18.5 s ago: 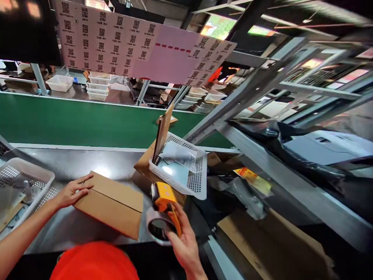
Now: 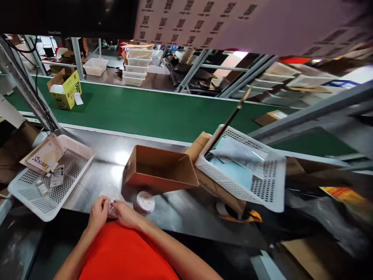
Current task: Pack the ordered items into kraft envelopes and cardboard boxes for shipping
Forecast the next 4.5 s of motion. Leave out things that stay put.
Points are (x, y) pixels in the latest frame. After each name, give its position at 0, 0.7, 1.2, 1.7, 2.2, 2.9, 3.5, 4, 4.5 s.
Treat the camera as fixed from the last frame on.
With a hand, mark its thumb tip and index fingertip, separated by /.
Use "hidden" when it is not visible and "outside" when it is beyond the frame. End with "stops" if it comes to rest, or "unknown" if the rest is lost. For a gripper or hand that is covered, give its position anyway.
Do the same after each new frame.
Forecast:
round white container: (145, 201) (135, 206) (120, 211) hidden hidden hidden hidden hidden hidden
round white container: hidden (154, 196) (154, 196) (149, 199) (137, 202) (111, 204) hidden hidden hidden
round white container: hidden hidden (149, 204) (149, 204) (149, 204) (149, 204) (133, 201) (111, 211) (114, 201)
left hand: (109, 199)/(111, 202) (112, 198)/(111, 198) (119, 196)/(120, 196) (103, 196)/(102, 195) (110, 198)/(110, 196) unknown
right hand: (111, 213)/(109, 211) (134, 208)/(135, 205) (116, 198)/(117, 202) (144, 198)/(146, 195) (136, 204)/(135, 200) (113, 206)/(112, 202) (135, 202)/(133, 200) (113, 210)/(112, 208) (117, 198)/(113, 198)

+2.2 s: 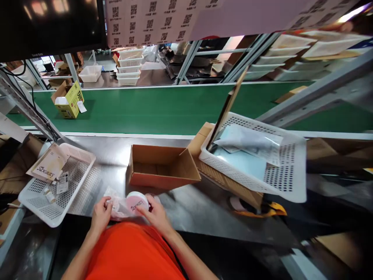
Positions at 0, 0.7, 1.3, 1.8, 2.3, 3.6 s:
clear plastic bag: (117, 205) (110, 202) (116, 207) (112, 212) (114, 207) (114, 200)
round white container: (136, 203) (111, 207) hidden hidden hidden hidden
round white container: (151, 205) (151, 205) (133, 202) (112, 214) (115, 204) hidden
right hand: (138, 205)/(137, 201) (115, 209)/(114, 205) (136, 203)/(134, 201) (115, 213)/(114, 211) (119, 201)/(115, 202) (122, 203)/(121, 194)

